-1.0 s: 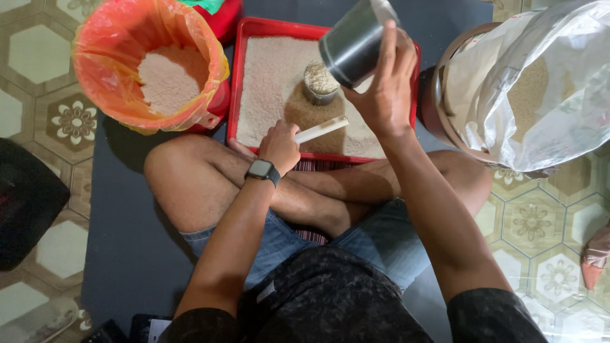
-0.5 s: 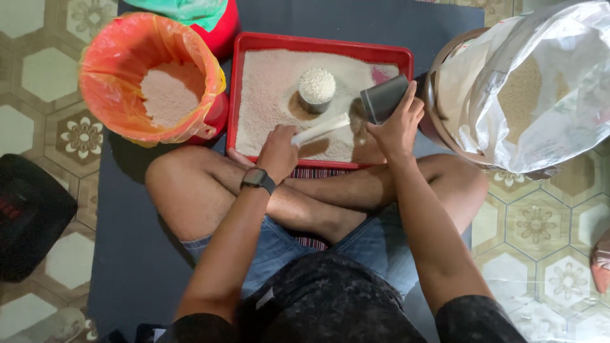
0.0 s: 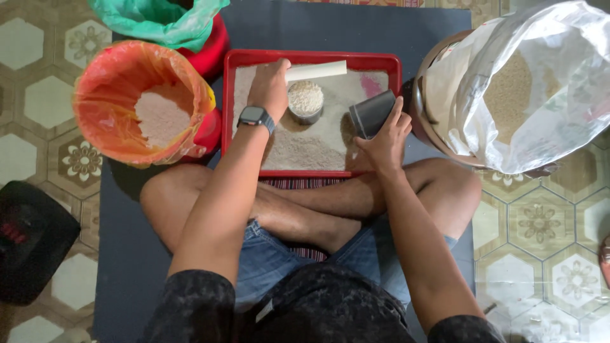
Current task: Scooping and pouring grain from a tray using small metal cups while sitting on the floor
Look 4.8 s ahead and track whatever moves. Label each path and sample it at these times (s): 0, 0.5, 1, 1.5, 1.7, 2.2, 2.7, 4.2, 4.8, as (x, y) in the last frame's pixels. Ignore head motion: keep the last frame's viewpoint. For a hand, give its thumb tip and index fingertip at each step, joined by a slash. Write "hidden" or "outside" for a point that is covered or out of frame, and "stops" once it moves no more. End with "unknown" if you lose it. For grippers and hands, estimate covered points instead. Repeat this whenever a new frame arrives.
dark metal scooping cup: (373, 113) (374, 114) (375, 112) (378, 113) (377, 117) (383, 120) (379, 119) stops
shiny metal measuring cup: (305, 101) (305, 101) (305, 101) (309, 97) (313, 93) (292, 81) (163, 63) (150, 61) (156, 67)
white leveling stick: (315, 71) (311, 98) (318, 160) (312, 166) stops
left hand: (284, 80)/(287, 67) (277, 98)/(284, 86) (290, 155)/(298, 145) (315, 125)/(284, 93) (327, 111)/(285, 77) (312, 101)/(267, 59) (165, 55)/(104, 37) (109, 50)/(126, 43) (126, 57)/(133, 49)

